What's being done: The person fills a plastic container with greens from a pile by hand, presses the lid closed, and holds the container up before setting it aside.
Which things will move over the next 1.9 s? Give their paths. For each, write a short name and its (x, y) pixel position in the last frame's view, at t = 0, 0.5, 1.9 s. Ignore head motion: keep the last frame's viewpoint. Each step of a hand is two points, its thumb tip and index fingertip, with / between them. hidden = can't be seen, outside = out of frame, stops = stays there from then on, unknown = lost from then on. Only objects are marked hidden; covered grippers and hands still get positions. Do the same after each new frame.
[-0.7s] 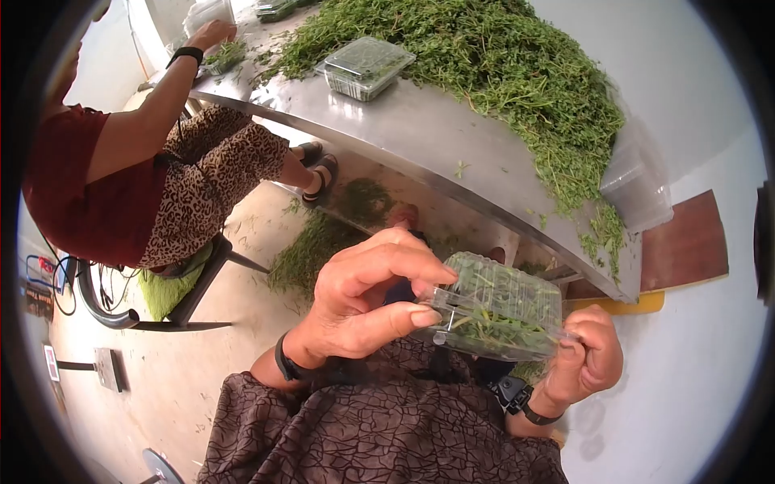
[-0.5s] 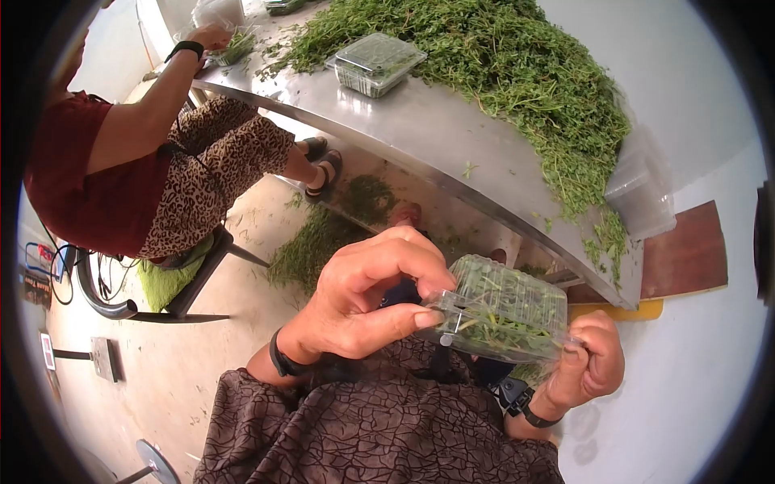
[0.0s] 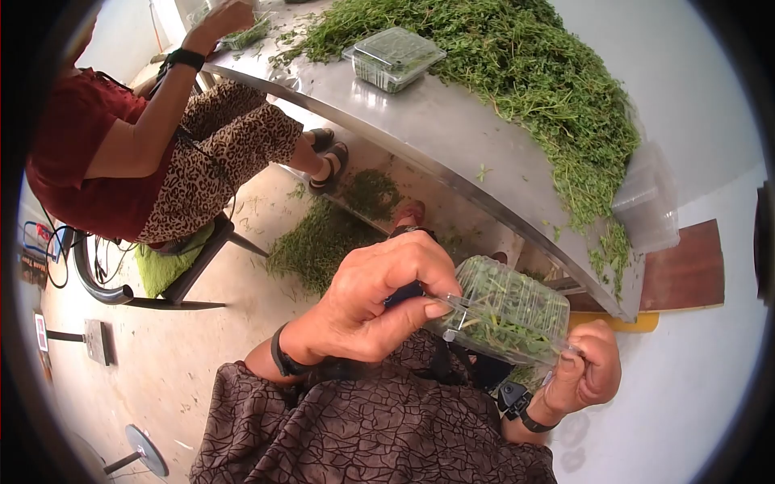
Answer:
right hand: (562, 352)/(575, 342) (566, 337)/(574, 335) (574, 349)/(582, 341)

